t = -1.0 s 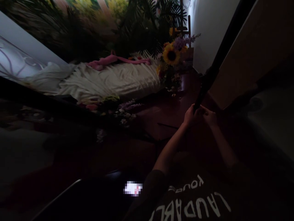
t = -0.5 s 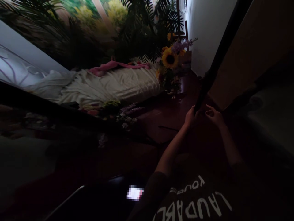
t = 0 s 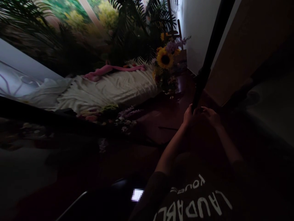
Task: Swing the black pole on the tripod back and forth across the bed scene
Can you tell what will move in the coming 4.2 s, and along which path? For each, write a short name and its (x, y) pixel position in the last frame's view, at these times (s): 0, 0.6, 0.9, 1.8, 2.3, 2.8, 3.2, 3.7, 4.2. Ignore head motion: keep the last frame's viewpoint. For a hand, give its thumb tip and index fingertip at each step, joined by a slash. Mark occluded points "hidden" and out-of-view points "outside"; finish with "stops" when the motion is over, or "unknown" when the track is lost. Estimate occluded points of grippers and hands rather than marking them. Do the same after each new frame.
black telescopic tripod stand pole: (202, 80) (201, 81) (202, 80) (199, 95) stops
black telescopic tripod stand pole: (73, 124) (73, 124) (73, 124) (73, 124) (69, 123) (80, 117) (89, 111) (93, 109) (96, 107)
right hand: (203, 113)/(202, 109) (200, 113)/(201, 107) (200, 111)/(200, 111) (191, 119)/(190, 125) (165, 127)/(168, 133) (149, 131)/(148, 134) (147, 130)/(147, 131) (145, 132)/(143, 133) (144, 137)/(146, 136)

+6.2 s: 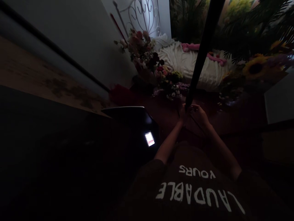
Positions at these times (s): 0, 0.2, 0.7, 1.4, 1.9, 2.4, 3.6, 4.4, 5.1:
black telescopic tripod stand pole: (273, 126) (273, 126) (273, 126) (273, 126) (273, 126) outside outside outside outside
right hand: (192, 111)/(192, 105) (192, 114)/(193, 109) (194, 108)/(195, 103) (212, 118)/(212, 117) (243, 142)/(243, 142) (250, 144)/(241, 142) (257, 138)/(249, 138) (260, 141)/(253, 139) (265, 116)/(257, 120)

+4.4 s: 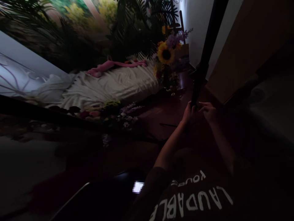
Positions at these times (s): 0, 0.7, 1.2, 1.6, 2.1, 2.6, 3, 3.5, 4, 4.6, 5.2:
black telescopic tripod stand pole: (201, 74) (202, 75) (201, 76) (201, 77) (200, 78) (200, 78) (199, 78) (203, 88) stops
black telescopic tripod stand pole: (76, 122) (76, 122) (76, 122) (76, 122) (76, 122) (76, 122) (76, 122) (76, 122) (79, 120) (82, 119) (76, 120)
left hand: (195, 106)/(194, 101) (195, 106)/(193, 100) (195, 106)/(193, 100) (195, 106)/(193, 101) (194, 106)/(193, 103) (195, 106)/(193, 103) (191, 113)/(189, 111) (142, 146)/(144, 144) unknown
right hand: (202, 106)/(199, 109) (188, 89)/(190, 95) (187, 95)/(191, 97) (188, 100)/(191, 101) (201, 111)/(200, 106) (201, 104)/(200, 103) (200, 102)/(197, 105) (190, 125)/(189, 125) (159, 127)/(158, 130) (145, 127)/(147, 130) (135, 138)/(131, 130)

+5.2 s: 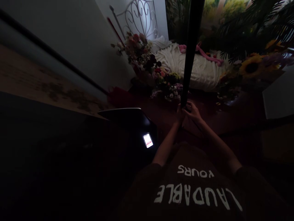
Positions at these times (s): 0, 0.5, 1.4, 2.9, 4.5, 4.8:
black telescopic tripod stand pole: (266, 124) (266, 124) (266, 124) (266, 124) (280, 113) (277, 114)
black telescopic tripod stand pole: (187, 74) (189, 64) (187, 71) (187, 74) stops
right hand: (183, 110)/(185, 104) (176, 102)/(179, 105) (185, 108)/(187, 103) (191, 110)/(190, 113) (253, 139)/(245, 136) (253, 138)/(243, 139)

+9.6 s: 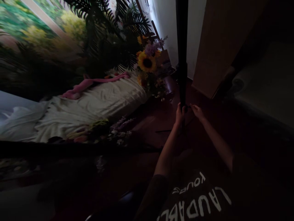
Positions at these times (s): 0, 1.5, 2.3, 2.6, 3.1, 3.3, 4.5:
black telescopic tripod stand pole: (182, 75) (182, 77) (169, 99) stops
black telescopic tripod stand pole: (73, 150) (73, 150) (65, 146) (76, 143) (76, 140) (78, 142) (70, 145)
left hand: (184, 106)/(183, 102) (174, 123)/(175, 124) (130, 148)/(129, 143) (132, 146)/(132, 142) stops
right hand: (190, 104)/(189, 108) (190, 108)/(186, 107) (143, 135)/(142, 144) (143, 135)/(141, 142) (143, 139)/(141, 141) (141, 141)/(140, 140) (116, 151)/(113, 136)

